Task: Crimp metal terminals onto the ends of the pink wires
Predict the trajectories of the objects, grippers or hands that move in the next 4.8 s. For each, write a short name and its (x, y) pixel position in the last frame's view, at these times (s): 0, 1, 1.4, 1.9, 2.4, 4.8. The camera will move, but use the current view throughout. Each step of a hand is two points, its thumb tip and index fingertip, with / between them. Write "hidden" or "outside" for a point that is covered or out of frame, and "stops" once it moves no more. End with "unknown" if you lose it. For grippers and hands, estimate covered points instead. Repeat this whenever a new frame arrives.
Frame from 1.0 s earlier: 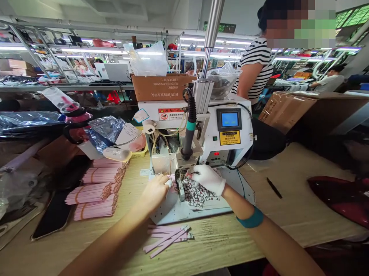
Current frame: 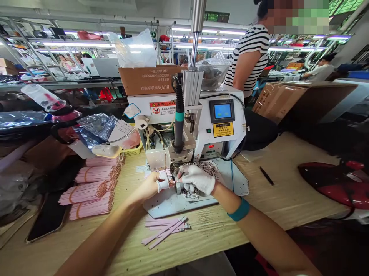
pink strip: (171, 181) (171, 182) (172, 223) hidden hidden hidden
left hand: (173, 184)/(168, 189) (174, 182)/(169, 188) (172, 217)/(173, 220) (158, 189)/(162, 190) (162, 183)/(165, 186) unknown
right hand: (179, 181)/(179, 177) (180, 179)/(182, 174) (187, 184)/(183, 183) (190, 175)/(185, 176) (184, 173)/(184, 173) (179, 180)/(179, 175)

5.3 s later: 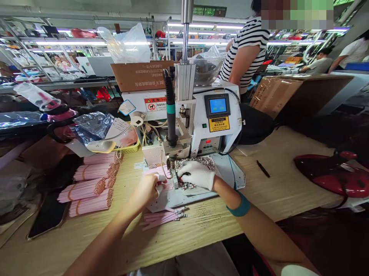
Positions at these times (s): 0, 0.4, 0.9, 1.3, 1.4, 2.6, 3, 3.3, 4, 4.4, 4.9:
pink strip: hidden (165, 183) (167, 179) (168, 179) (168, 178) (168, 179) (170, 209) hidden hidden hidden hidden
left hand: (161, 187)/(166, 188) (161, 185)/(161, 188) (166, 180)/(159, 187) (170, 179)/(169, 184) (170, 180)/(169, 184) (167, 186)/(161, 191) (163, 204)/(166, 210) (163, 185)/(163, 188) (172, 182)/(163, 186) (170, 180)/(166, 184) (169, 180)/(165, 184)
right hand: (182, 178)/(178, 179) (181, 172)/(181, 173) (177, 175)/(176, 172) (175, 176)/(175, 172) (175, 175)/(175, 172) (181, 170)/(181, 168) (183, 183)/(181, 184) (183, 181)/(182, 182) (175, 176)/(176, 171) stops

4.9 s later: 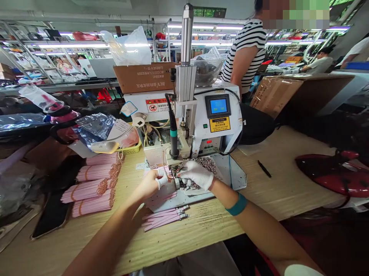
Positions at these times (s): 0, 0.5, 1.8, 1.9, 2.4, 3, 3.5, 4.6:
pink strip: hidden hidden (168, 190) (170, 191) (169, 183) stops
left hand: (170, 180)/(167, 185) (171, 179)/(168, 183) (166, 190)/(166, 195) (166, 193)/(165, 198) (171, 186)/(163, 191) (171, 185)/(163, 190) (172, 183)/(163, 190) (172, 182)/(164, 185)
right hand: (178, 176)/(178, 173) (177, 176)/(179, 170) (184, 179)/(183, 180) (184, 181)/(183, 181) (184, 173)/(181, 173) (182, 176)/(182, 178) (183, 168)/(185, 169) (179, 176)/(180, 170)

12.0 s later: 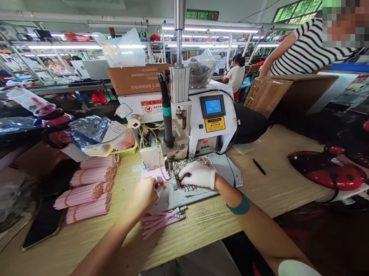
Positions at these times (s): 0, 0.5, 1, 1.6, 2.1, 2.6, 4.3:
pink strip: (163, 186) (166, 183) (167, 179) (168, 179) (168, 179) hidden hidden
left hand: (161, 189)/(162, 191) (166, 182)/(164, 186) (170, 181)/(163, 186) (170, 181)/(164, 184) (168, 181)/(165, 183) unknown
right hand: (182, 183)/(179, 181) (176, 176)/(179, 173) (172, 179)/(176, 175) (175, 177)/(175, 173) (175, 176)/(176, 172) (176, 175)/(176, 171) (179, 166)/(180, 167)

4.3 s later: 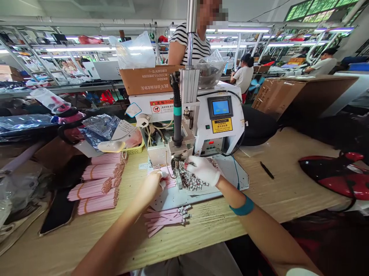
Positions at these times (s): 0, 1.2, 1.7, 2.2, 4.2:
pink strip: hidden (173, 178) (173, 178) (174, 178) (177, 189)
small metal terminal: (183, 162) (180, 174) (179, 175) (179, 175) (186, 188)
right hand: (185, 165)/(186, 167) (181, 177)/(180, 170) (181, 177)/(180, 170) (181, 176)/(179, 170) (193, 206)/(176, 186)

